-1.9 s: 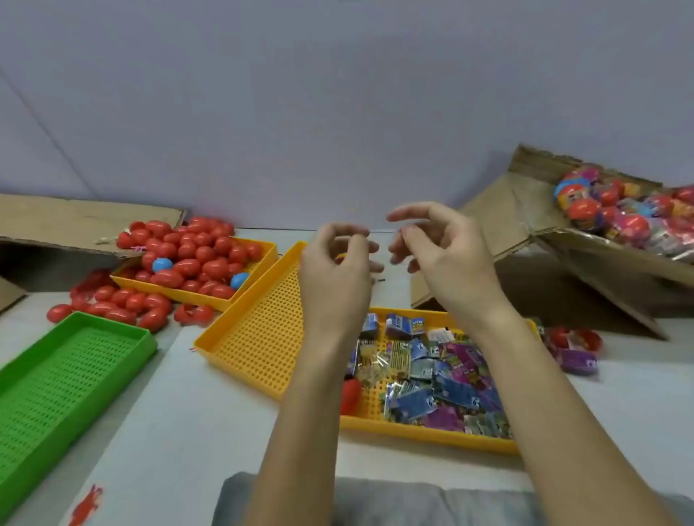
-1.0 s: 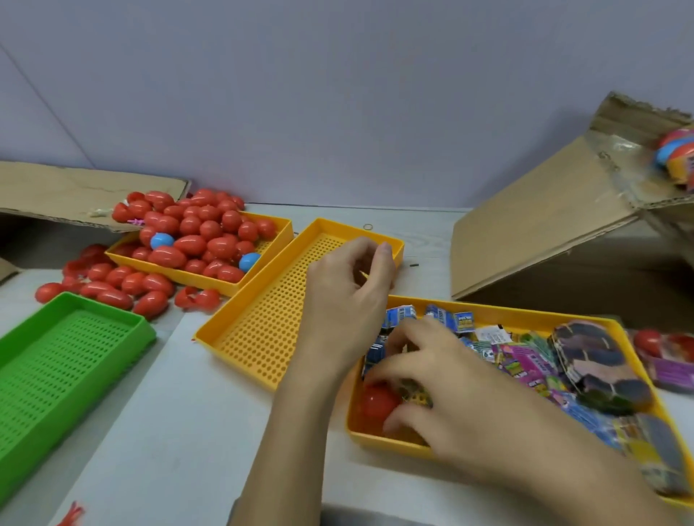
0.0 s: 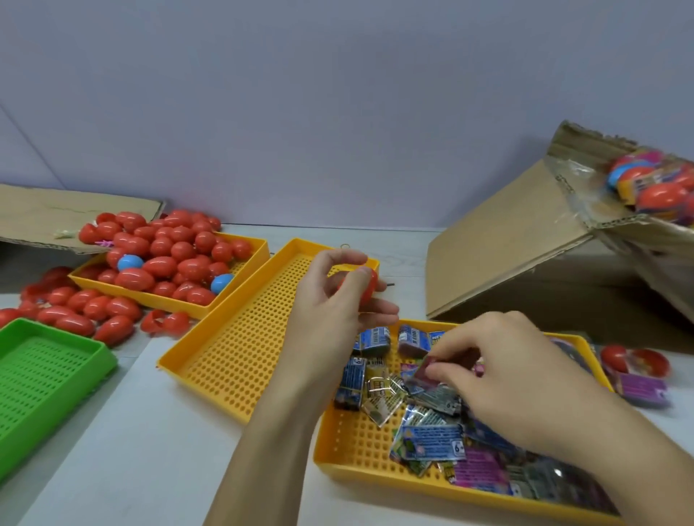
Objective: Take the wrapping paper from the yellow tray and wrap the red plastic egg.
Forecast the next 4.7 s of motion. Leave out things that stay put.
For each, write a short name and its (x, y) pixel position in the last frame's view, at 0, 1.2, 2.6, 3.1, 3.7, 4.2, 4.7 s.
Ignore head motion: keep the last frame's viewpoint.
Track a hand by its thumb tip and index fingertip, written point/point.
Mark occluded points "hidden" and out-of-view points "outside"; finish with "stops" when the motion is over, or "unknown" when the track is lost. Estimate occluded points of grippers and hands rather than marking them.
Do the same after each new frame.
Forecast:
red plastic egg: (365, 285) (400, 351) (391, 352) (388, 323) (391, 320) (390, 317) (387, 316)
yellow printed wrapper sleeve: hidden hidden (484, 310) (445, 305) (444, 293) (445, 288) (440, 302)
green printed wrapper sleeve: hidden (478, 314) (482, 353) stops
left hand: (363, 268)/(372, 265) (459, 367)/(444, 350) (441, 350)/(424, 370) (436, 301)/(446, 308) (432, 292)/(446, 324) (432, 287)/(450, 313) (421, 289)/(437, 311)
right hand: (418, 357)/(417, 373) (464, 305)/(476, 317) (470, 314)/(469, 301) (446, 327)/(446, 272) (453, 303)/(460, 252) (455, 299)/(443, 263) (441, 311)/(451, 258)

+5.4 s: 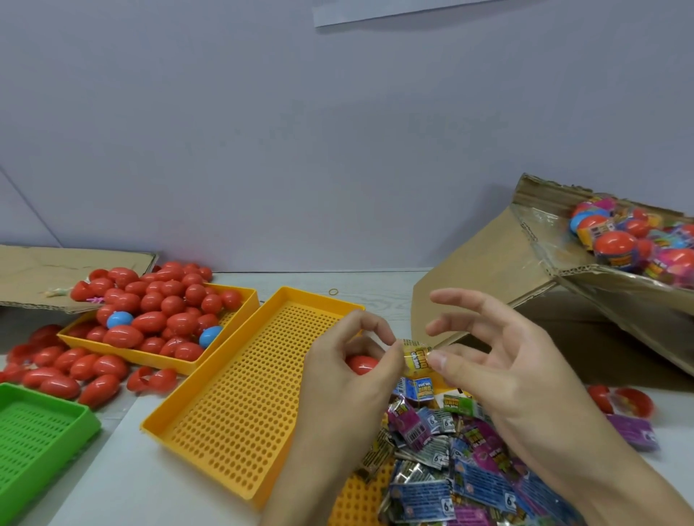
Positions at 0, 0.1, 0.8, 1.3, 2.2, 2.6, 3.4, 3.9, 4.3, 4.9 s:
red plastic egg: (362, 365) (365, 366) (368, 364) (368, 368) (387, 393) (382, 379) (388, 393) (374, 372) (379, 377) (382, 380)
yellow printed wrapper sleeve: (418, 357) (419, 356) (421, 331) (410, 335) (420, 360) (429, 357) (426, 380) (412, 373) (414, 380) (420, 369)
left hand: (404, 341)/(398, 350) (411, 345)/(409, 350) (431, 340)/(423, 345) (402, 328)/(414, 333) (422, 349)/(431, 365) (435, 374)/(435, 349) (429, 377)/(424, 342) (405, 359)/(411, 314) (414, 373)/(429, 326) (416, 371)/(431, 337)
right hand: (422, 360)/(427, 294) (434, 362)/(430, 291) (448, 334)/(443, 295) (454, 332)/(443, 294) (433, 341)/(405, 359) (439, 339)/(409, 353) (433, 356)/(412, 348) (428, 364)/(401, 360) (425, 383)/(403, 391) (422, 364)/(412, 372)

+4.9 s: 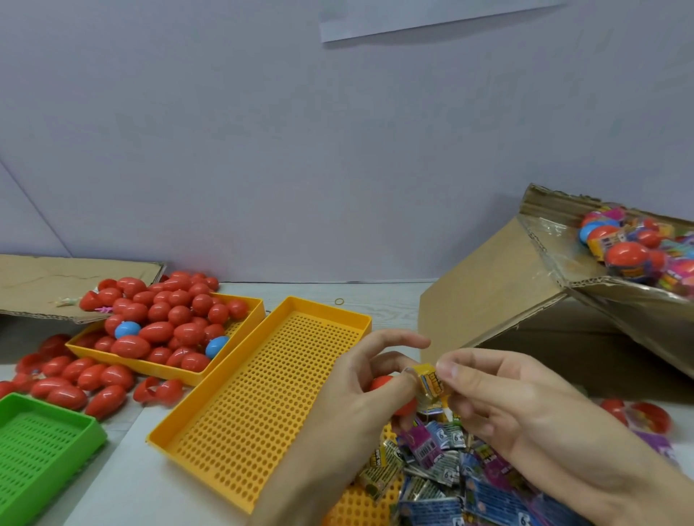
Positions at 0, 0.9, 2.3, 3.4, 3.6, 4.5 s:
red plastic egg: (390, 394) (383, 387) (392, 344) (401, 348) (406, 347) (410, 361)
yellow printed wrapper sleeve: (429, 383) (432, 397) (453, 349) (444, 345) (443, 344) (423, 343)
left hand: (425, 385)/(440, 350) (421, 389)/(440, 346) (387, 327)/(410, 328) (412, 337)/(425, 344) (409, 336)/(415, 344) (436, 355)/(441, 352)
right hand: (432, 378)/(422, 386) (436, 395)/(416, 407) (459, 341)/(440, 342) (458, 337)/(445, 324) (461, 337)/(444, 321) (445, 358)/(430, 331)

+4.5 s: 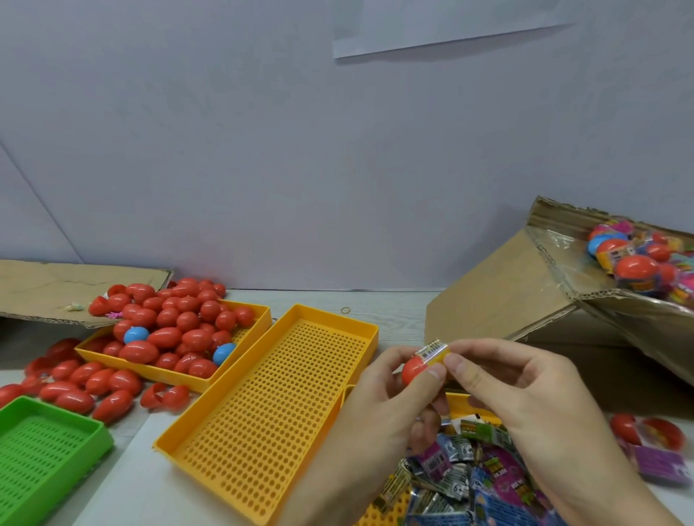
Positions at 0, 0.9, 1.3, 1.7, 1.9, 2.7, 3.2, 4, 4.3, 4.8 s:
red plastic egg: (420, 371) (436, 385) (433, 386) (427, 383) (409, 366) (411, 370) (408, 374) (417, 365) (429, 363) (403, 366)
yellow printed wrapper sleeve: (434, 354) (452, 369) (447, 370) (440, 369) (424, 350) (421, 354) (414, 361) (421, 351) (429, 349) (403, 356)
left hand: (445, 365)/(450, 363) (471, 397)/(435, 375) (471, 396)/(436, 377) (460, 376)/(438, 370) (436, 358)/(420, 350) (439, 354)/(425, 346) (439, 356)/(449, 391) (406, 332)/(454, 360) (421, 333)/(453, 353) (428, 334)/(442, 364)
right hand: (456, 369)/(440, 341) (458, 364)/(439, 347) (457, 371)/(438, 351) (453, 368)/(438, 349) (441, 363)/(433, 342) (403, 401)/(415, 358) (413, 402)/(410, 362) (401, 388)/(410, 338) (412, 388)/(416, 337) (404, 394)/(406, 347)

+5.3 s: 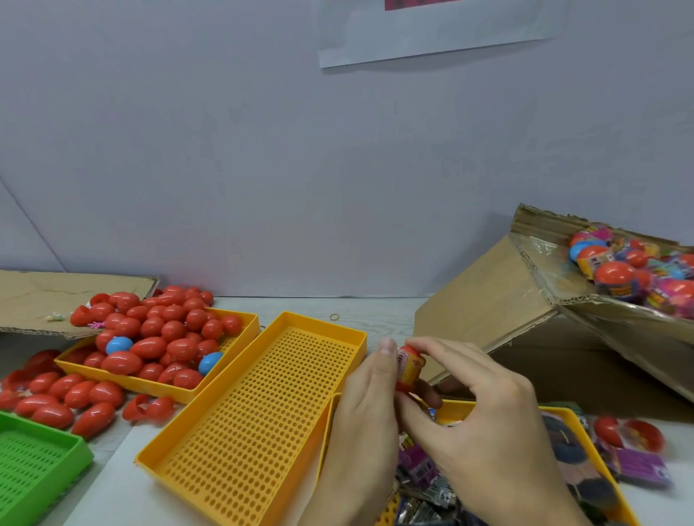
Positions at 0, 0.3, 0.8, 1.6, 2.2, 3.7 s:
red plastic egg: (408, 367) (409, 362) (408, 364) (409, 366) (417, 370) (417, 350)
yellow printed wrapper sleeve: (408, 368) (408, 364) (407, 368) (409, 369) (418, 371) (416, 349)
left hand: (399, 344)/(437, 376) (395, 338)/(436, 371) (391, 342)/(428, 374) (405, 339)/(440, 360) (416, 348)/(456, 378) (417, 334)/(429, 345)
right hand: (391, 401)/(394, 345) (392, 399)/(399, 341) (391, 398)/(397, 345) (388, 397)/(394, 344) (399, 392)/(394, 359) (422, 366)/(403, 329)

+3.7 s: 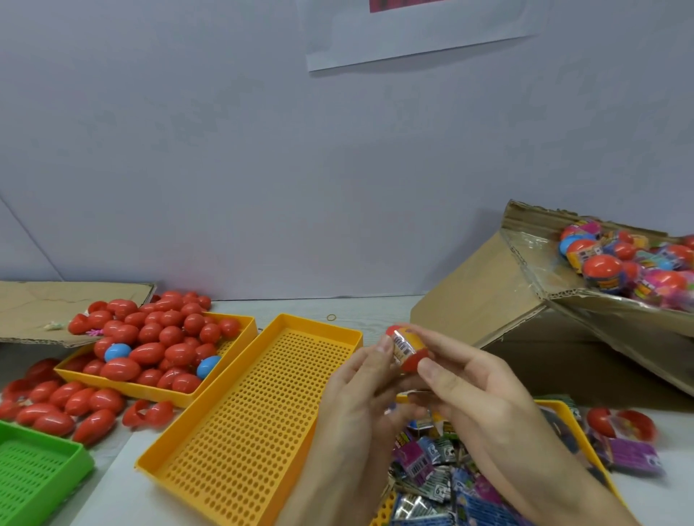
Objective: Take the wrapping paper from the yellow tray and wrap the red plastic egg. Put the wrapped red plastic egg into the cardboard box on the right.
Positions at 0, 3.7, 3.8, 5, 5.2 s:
pile of wrapped plastic eggs: (629, 264) hidden outside stops

